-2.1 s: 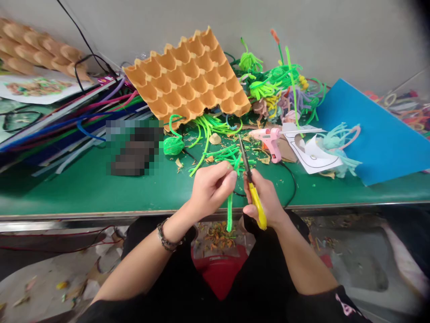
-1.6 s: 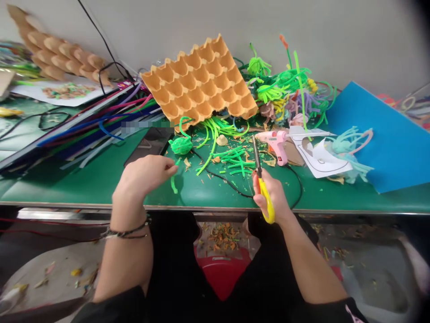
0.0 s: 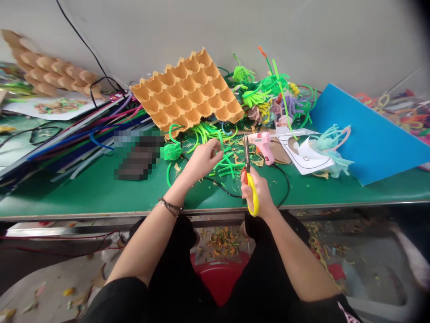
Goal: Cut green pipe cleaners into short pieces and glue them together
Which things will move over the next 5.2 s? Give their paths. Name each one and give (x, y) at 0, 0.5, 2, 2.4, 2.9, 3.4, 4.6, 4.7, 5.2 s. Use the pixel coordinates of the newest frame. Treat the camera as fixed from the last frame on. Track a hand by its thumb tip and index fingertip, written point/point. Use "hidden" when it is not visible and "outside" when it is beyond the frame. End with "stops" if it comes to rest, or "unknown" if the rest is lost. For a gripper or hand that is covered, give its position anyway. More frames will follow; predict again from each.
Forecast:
scissors with yellow and orange handles: (249, 171) (267, 163) (239, 167) (226, 176) (230, 173) (226, 178) (223, 178) stops
short green pipe cleaner piece: (221, 154) (227, 176) (213, 175) (213, 173) (219, 171) (219, 169) (214, 179) stops
left hand: (222, 153)/(221, 154) (236, 165)/(240, 168) (216, 158)/(219, 170) (214, 159)/(216, 176) (220, 166)/(220, 176) (218, 166)/(216, 177) (216, 164)/(209, 178) (215, 164)/(208, 178) (214, 161)/(209, 178)
right hand: (237, 183)/(242, 183) (249, 171)/(249, 175) (230, 179)/(229, 176) (213, 189)/(218, 182) (216, 188)/(222, 183) (209, 195)/(219, 182) (212, 201)/(220, 191) (212, 201)/(221, 192) (213, 194)/(227, 197)

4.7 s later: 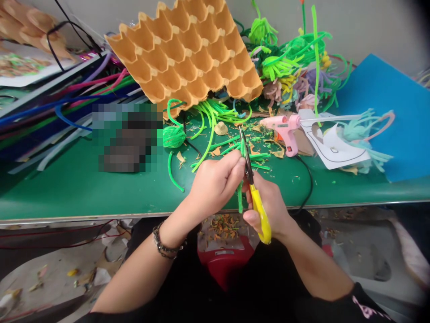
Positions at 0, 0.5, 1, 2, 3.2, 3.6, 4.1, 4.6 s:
scissors with yellow and orange handles: (251, 179) (250, 178) (251, 177) (254, 177) (270, 165) (257, 174) (249, 179) (250, 181)
short green pipe cleaner piece: (241, 182) (238, 182) (239, 182) (240, 183) (240, 175) (238, 170) (241, 177) (243, 179)
left hand: (243, 160)/(232, 179) (242, 156)/(233, 179) (243, 162)/(234, 179) (244, 160)/(238, 181) (249, 159)/(240, 180) (244, 151)/(240, 173) (242, 158)/(230, 179) (245, 158)/(232, 181)
right hand: (246, 217)/(243, 193) (245, 206)/(251, 201) (253, 216)/(243, 192) (254, 216)/(247, 190) (264, 184)/(265, 194) (249, 213)/(248, 186) (243, 220)/(241, 190) (247, 223)/(248, 198)

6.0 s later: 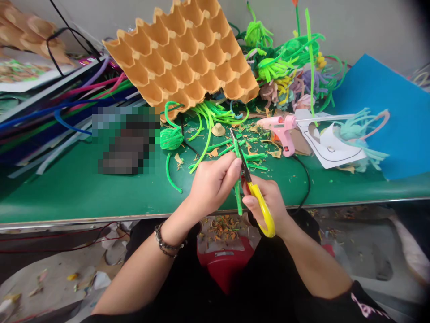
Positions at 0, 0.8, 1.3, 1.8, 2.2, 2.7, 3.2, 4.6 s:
scissors with yellow and orange handles: (248, 178) (251, 178) (253, 176) (279, 162) (282, 157) (297, 158) (260, 173) (251, 179)
short green pipe cleaner piece: (237, 181) (240, 182) (239, 182) (250, 176) (248, 190) (258, 176) (238, 170) (244, 168)
left hand: (241, 159)/(228, 182) (247, 165)/(235, 184) (245, 162)/(233, 184) (253, 163)/(249, 173) (256, 179)/(256, 197) (261, 180)/(257, 195) (239, 159)/(241, 185) (248, 165)/(240, 187)
right hand: (242, 198)/(252, 201) (252, 217)/(244, 194) (247, 200)/(255, 199) (264, 183)/(257, 180) (257, 170)/(254, 170) (264, 165)/(266, 174) (247, 200)/(242, 180) (246, 210)/(240, 190)

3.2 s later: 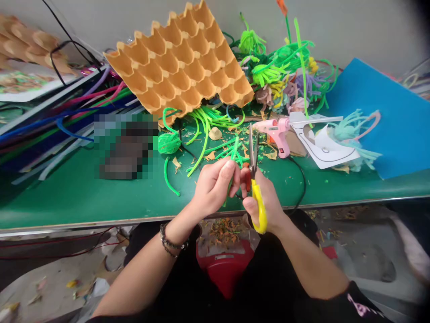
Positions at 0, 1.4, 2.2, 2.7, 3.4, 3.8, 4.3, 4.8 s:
scissors with yellow and orange handles: (253, 175) (245, 180) (245, 180) (243, 181) (244, 177) (241, 180) (242, 180) (247, 180)
short green pipe cleaner piece: (232, 172) (235, 170) (231, 170) (225, 168) (215, 162) (218, 167) (220, 169) (218, 165)
left hand: (232, 161)/(235, 186) (241, 167)/(235, 189) (240, 166)/(232, 190) (232, 165)/(220, 193) (223, 159)/(208, 188) (225, 166)/(203, 190) stops
right hand: (241, 201)/(238, 182) (238, 210)/(236, 192) (239, 204)/(248, 202) (247, 223)/(244, 201) (258, 220)/(241, 198) (256, 221)/(242, 204) (259, 219)/(244, 207) (247, 197)/(251, 209)

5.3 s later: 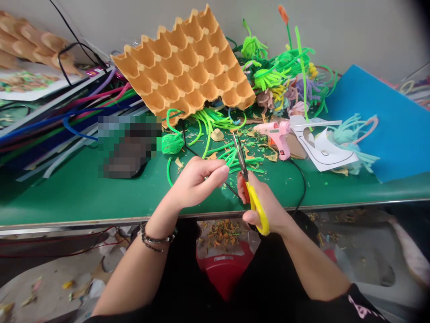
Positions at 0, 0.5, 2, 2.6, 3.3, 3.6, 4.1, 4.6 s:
scissors with yellow and orange handles: (245, 177) (244, 183) (263, 165) (288, 165) (278, 161) (261, 164) (303, 173) (278, 172)
short green pipe cleaner piece: (227, 164) (239, 167) (178, 176) stops
short green pipe cleaner piece: hidden hidden hidden (250, 162) (247, 161) (245, 168) (260, 171) (247, 185)
left hand: (228, 167)/(213, 188) (238, 169)/(225, 191) (176, 157)/(165, 174) (238, 169)/(244, 164) (246, 160)/(248, 148) (247, 168)/(253, 163) (252, 176)/(253, 176) (254, 186)/(248, 186)
right hand: (245, 220)/(240, 192) (241, 227)/(234, 194) (258, 186)/(254, 188) (292, 188)/(265, 186) (277, 186)/(259, 183) (257, 190)/(248, 185) (267, 173)/(271, 172) (248, 171)/(252, 173)

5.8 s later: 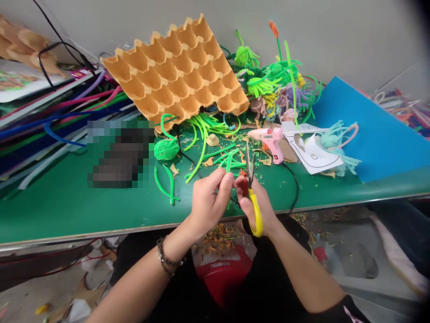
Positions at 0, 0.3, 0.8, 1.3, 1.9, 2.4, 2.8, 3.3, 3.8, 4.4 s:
scissors with yellow and orange handles: (250, 184) (237, 188) (234, 183) (230, 183) (232, 184) (232, 184) (233, 183) (233, 183) (234, 182) (239, 176)
short green pipe cleaner piece: (227, 177) (230, 180) (227, 178) (222, 179) (225, 181) (225, 181) (228, 185) (226, 186) (227, 185) (224, 182)
left hand: (232, 174)/(231, 191) (231, 178)/(225, 197) (225, 171)/(219, 192) (224, 167)/(211, 191) (225, 172)/(216, 192) (224, 171)/(215, 192) (228, 176)/(215, 196) (228, 175)/(215, 196) (228, 174)/(216, 196) (227, 170)/(230, 190)
right hand: (234, 200)/(235, 187) (222, 205)/(230, 194) (224, 207)/(225, 191) (225, 211)/(226, 195) (228, 209)/(230, 198) (227, 199)/(232, 202) (231, 205)/(230, 198) (230, 211)/(229, 196) (227, 199)/(237, 201) (230, 192)/(232, 190)

